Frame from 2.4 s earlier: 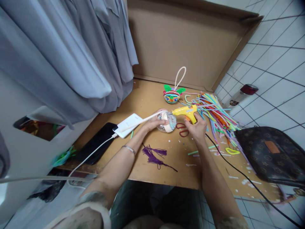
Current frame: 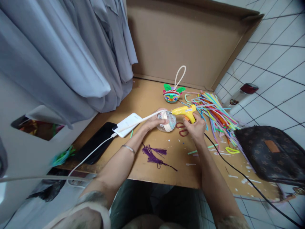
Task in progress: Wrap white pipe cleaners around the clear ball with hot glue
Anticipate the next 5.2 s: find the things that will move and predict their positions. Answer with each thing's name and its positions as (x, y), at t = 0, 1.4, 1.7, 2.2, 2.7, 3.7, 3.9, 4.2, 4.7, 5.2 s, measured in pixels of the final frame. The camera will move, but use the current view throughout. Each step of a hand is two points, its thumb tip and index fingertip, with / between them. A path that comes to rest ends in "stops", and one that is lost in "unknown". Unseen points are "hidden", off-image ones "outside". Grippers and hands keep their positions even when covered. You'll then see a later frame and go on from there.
yellow hot glue gun: (186, 111) (186, 112) (186, 111) (186, 111) (186, 112) (184, 119) (193, 123) stops
white pipe cleaner: (142, 121) (143, 121) (143, 121) (142, 119) (142, 120) (175, 144) (172, 146) (192, 140) stops
right hand: (184, 118)/(187, 118) (185, 118)/(187, 121) (185, 119)/(187, 121) (186, 118)/(188, 120) (184, 119)/(186, 120) (177, 121)/(180, 112) (169, 126)/(166, 120) (176, 121)/(172, 119) (177, 121)/(173, 122) (176, 121)/(173, 122)

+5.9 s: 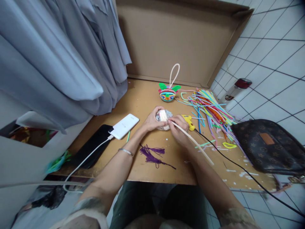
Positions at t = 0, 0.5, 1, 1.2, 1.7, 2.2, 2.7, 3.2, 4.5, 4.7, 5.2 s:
clear ball partly wrapped in white: (164, 118) (163, 120) (163, 120) (163, 120) (164, 122) (165, 124) (165, 125) (166, 124) (165, 119) stops
white pipe cleaner: (190, 137) (189, 138) (188, 140) (185, 141) (169, 148) (163, 152) (165, 153) (159, 151) (146, 137) (145, 128) (154, 136)
left hand: (168, 123)/(164, 111) (163, 115)/(163, 111) (163, 116)/(163, 111) (163, 116)/(163, 111) (163, 116)/(163, 112) (165, 119)/(165, 115) (165, 119)/(165, 115) (164, 118)/(164, 112) (166, 128)/(163, 111) stops
right hand: (170, 121)/(167, 121) (169, 121)/(165, 122) (168, 122)/(164, 122) (166, 123)/(164, 122) (163, 125)/(163, 118) (162, 127)/(167, 109) (162, 127)/(166, 109) (162, 127)/(168, 109) (168, 125)/(173, 113) (183, 127)/(186, 120) (191, 126)/(193, 120)

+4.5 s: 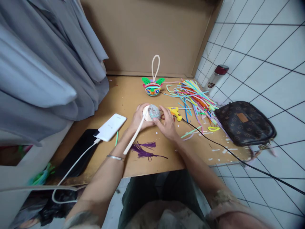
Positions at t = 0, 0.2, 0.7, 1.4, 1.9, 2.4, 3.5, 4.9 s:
yellow hot glue gun: (174, 113) (171, 111) (173, 110) (176, 108) (177, 111) (177, 111) (176, 108) (166, 105)
white pipe cleaner: (136, 134) (133, 125) (143, 132) (145, 122) (138, 104) (142, 108) (144, 105) (140, 101)
right hand: (155, 119)/(158, 107) (170, 119)/(173, 111) (178, 116)/(180, 111) (180, 113)/(182, 107) (159, 106)/(154, 109) (158, 108)/(153, 110) (175, 108)/(182, 108) (165, 108)/(169, 108)

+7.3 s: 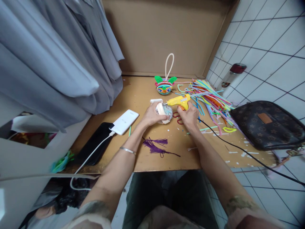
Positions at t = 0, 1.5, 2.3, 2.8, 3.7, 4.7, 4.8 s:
white pipe cleaner: (156, 101) (155, 98) (155, 101) (156, 103) (154, 102) (157, 107) (157, 108)

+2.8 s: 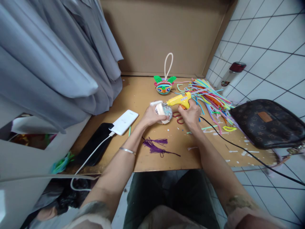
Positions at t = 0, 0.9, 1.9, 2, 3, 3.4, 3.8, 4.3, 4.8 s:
white pipe cleaner: (156, 102) (154, 102) (157, 107) (156, 108) (154, 106) (154, 106) (154, 104) (154, 107) (148, 97)
right hand: (181, 106)/(184, 107) (181, 106)/(184, 107) (181, 106)/(183, 107) (181, 106)/(183, 107) (180, 107)/(183, 108) (180, 106)/(183, 107) (180, 106)/(183, 108) (180, 107)/(183, 107) (183, 108)/(190, 106)

